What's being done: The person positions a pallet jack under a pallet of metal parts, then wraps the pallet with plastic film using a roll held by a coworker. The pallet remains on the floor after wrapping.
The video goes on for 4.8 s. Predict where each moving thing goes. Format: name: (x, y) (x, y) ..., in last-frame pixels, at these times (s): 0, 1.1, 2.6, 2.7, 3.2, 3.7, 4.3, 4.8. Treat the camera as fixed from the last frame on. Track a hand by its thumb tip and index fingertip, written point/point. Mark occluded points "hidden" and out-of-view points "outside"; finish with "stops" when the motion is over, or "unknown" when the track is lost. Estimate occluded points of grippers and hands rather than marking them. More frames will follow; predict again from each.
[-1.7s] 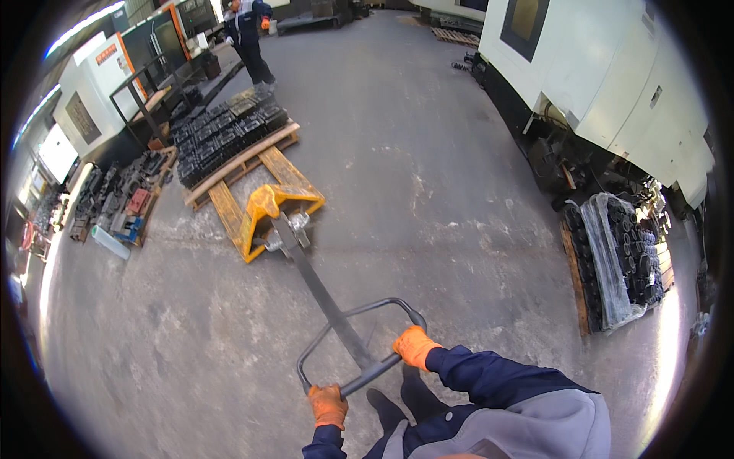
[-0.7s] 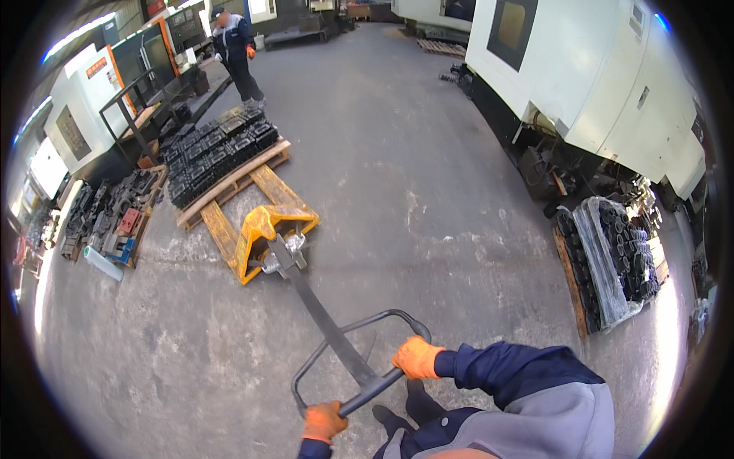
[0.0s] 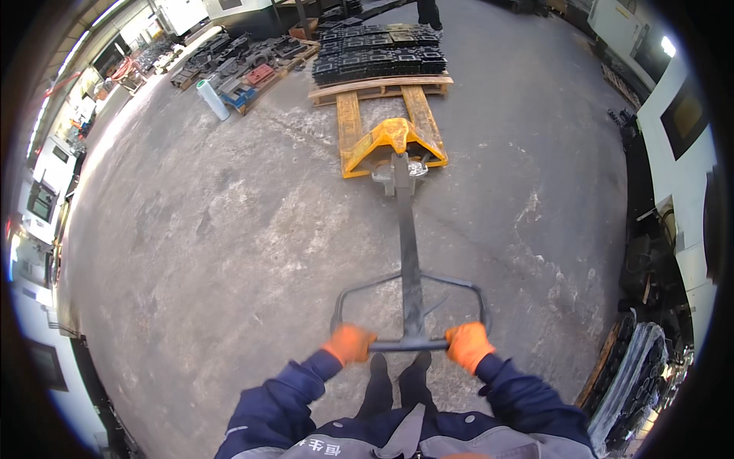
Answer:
yellow pallet jack: (398, 149) (401, 151) (401, 149) (401, 148) (400, 139) (401, 147) (418, 150) (406, 149)
left hand: (366, 350)/(368, 342) (359, 298)/(358, 297) (359, 327)/(357, 325) (360, 329)/(358, 326) (342, 170)/(343, 164) (369, 348)/(369, 343) (361, 304)/(360, 309) (392, 345)/(390, 336)
right hand: (448, 351)/(450, 349) (471, 289)/(474, 283) (450, 324)/(453, 319) (447, 328)/(450, 323) (471, 168)/(475, 159) (445, 346)/(446, 341) (471, 300)/(473, 291) (441, 340)/(446, 333)

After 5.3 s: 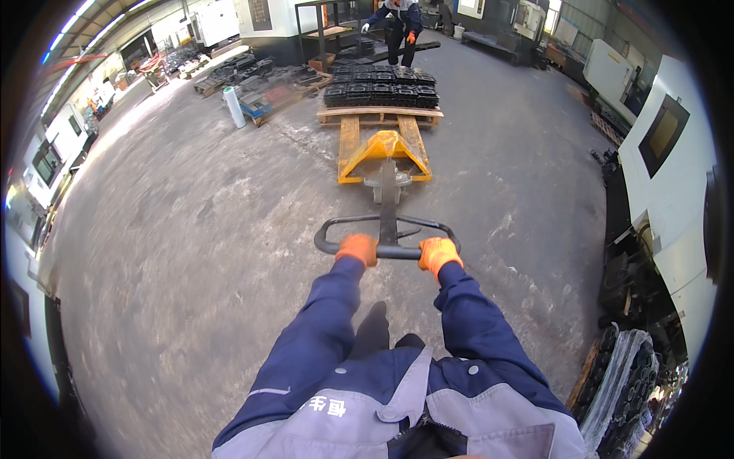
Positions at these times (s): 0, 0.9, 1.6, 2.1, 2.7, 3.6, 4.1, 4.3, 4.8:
yellow pallet jack: (388, 155) (406, 154) (403, 174) (384, 142) (374, 153) (380, 146) (378, 152) (381, 173) (383, 184)
left hand: (369, 259)/(371, 251) (389, 271)/(387, 263) (383, 260)/(383, 251) (362, 249)/(366, 244) (361, 208)/(363, 201) (360, 256)/(364, 251) (364, 215)/(368, 208) (362, 244)/(366, 236) (361, 298)/(364, 294)
right hand: (423, 264)/(423, 256) (448, 268)/(447, 262) (442, 265)/(438, 256) (427, 259)/(430, 253) (425, 221)/(425, 216) (431, 267)/(433, 262) (434, 226)/(436, 221) (429, 252)/(427, 243) (425, 303)/(425, 299)

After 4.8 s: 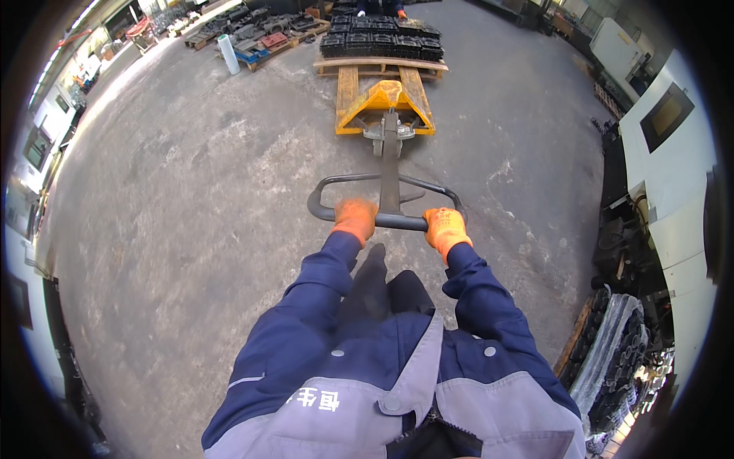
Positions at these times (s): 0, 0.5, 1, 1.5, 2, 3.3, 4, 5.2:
yellow pallet jack: (389, 107) (390, 64) (394, 69) (392, 123) (395, 102) (381, 59) (384, 31) (414, 7)
left hand: (364, 220)/(368, 216) (372, 139)/(373, 135) (375, 103)/(377, 100) (368, 219)/(372, 213) (366, 222)/(367, 215) outside (352, 4)/outside (382, 8)/(385, 2)
right hand: (429, 228)/(429, 224) (448, 153)/(452, 152) (448, 113)/(449, 112) (433, 225)/(433, 219) (442, 227)/(445, 221) (421, 18)/(407, 24) outside/(409, 14) (475, 30)/(465, 28)

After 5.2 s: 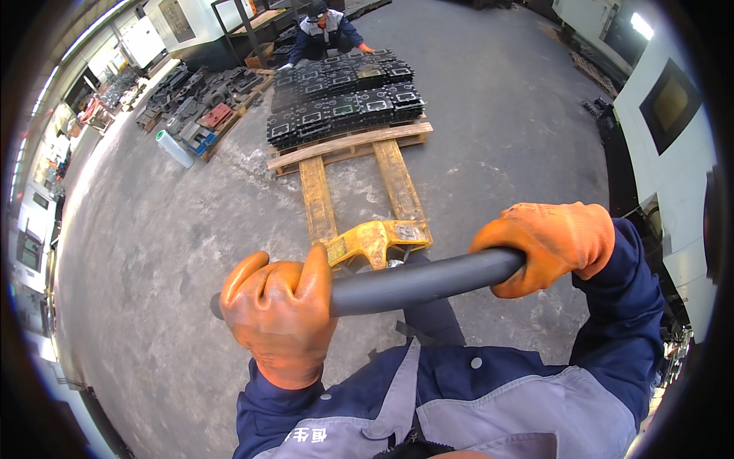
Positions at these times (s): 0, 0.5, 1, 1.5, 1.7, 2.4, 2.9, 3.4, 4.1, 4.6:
yellow pallet jack: (374, 243) (347, 261) (344, 255) (354, 291) (354, 318) (356, 362) (407, 317) (444, 322) (399, 378) (384, 375)
left hand: (311, 276)/(310, 255) (333, 308)/(334, 284) (335, 295)/(338, 278) (326, 329)/(328, 327) (332, 364)/(333, 367) (315, 405)/(312, 409) (295, 331)/(294, 325) (292, 320)/(296, 302) (376, 446)/(371, 442) (368, 443)/(368, 433)
right hand: (505, 288)/(484, 267) (518, 311)/(497, 287) (522, 300)/(499, 274) (507, 333)/(492, 307) (502, 365)/(489, 339) (449, 427)/(450, 407) (452, 370)/(453, 346) (458, 342)/(454, 316) (464, 437)/(466, 423) (434, 433)/(436, 425)

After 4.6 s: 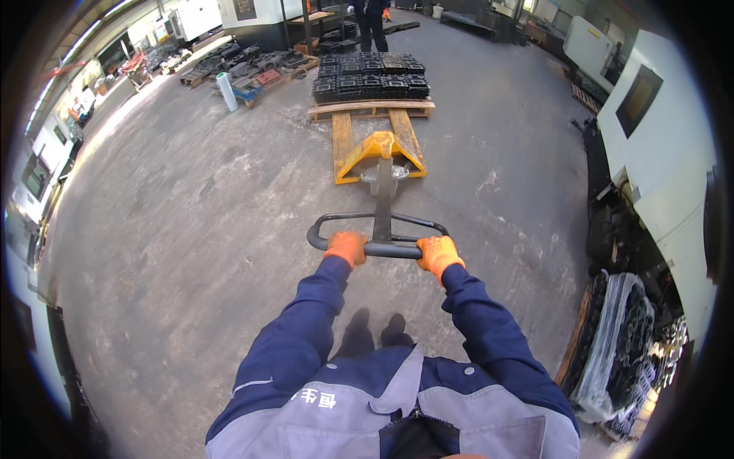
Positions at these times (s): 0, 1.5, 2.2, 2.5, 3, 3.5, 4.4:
yellow pallet jack: (384, 153) (229, 373) (173, 396) (153, 373) (113, 356) (90, 373) (67, 313)
left hand: (359, 256)/(360, 250) (227, 409)/(229, 406) (174, 431)/(179, 430) (148, 405)/(150, 406) (115, 364)/(115, 365) (96, 339)/(95, 337) (79, 284)/(79, 283)
right hand: (421, 259)/(423, 253) outside outside outside (128, 418)/(129, 417) (99, 378)/(100, 378) (74, 316)/(75, 317)

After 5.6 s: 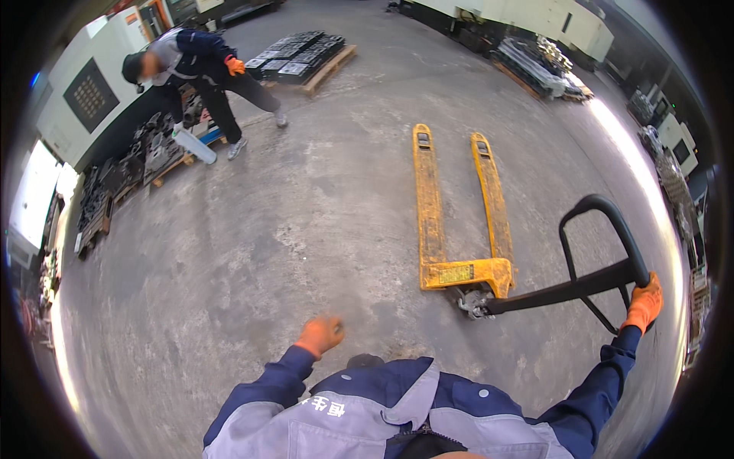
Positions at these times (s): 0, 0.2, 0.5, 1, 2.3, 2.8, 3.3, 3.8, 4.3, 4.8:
yellow pallet jack: (482, 279) (479, 276) (479, 272) (478, 252) stops
roll of clear plastic film: (195, 145) (195, 145) (195, 145) (195, 145) (195, 145) (195, 145) (195, 145) (237, 121) (231, 120) (209, 130)
left hand: (342, 333)/(339, 326) (314, 346)/(310, 340) (309, 346)/(304, 342) (286, 277)/(283, 277) (275, 99)/(275, 100) (286, 61)/(287, 68) (266, 57)/(275, 69) (281, 72)/(280, 72) (281, 62)/(282, 61) (270, 64)/(271, 64)
right hand: (644, 283)/(650, 275) (650, 283)/(657, 275) (648, 299)/(654, 305) (426, 250)/(421, 254) (362, 82)/(358, 87) (319, 77)/(322, 82) (357, 69)/(360, 74) (326, 37)/(323, 41) (269, 35)/(265, 43) (248, 59)/(247, 63)

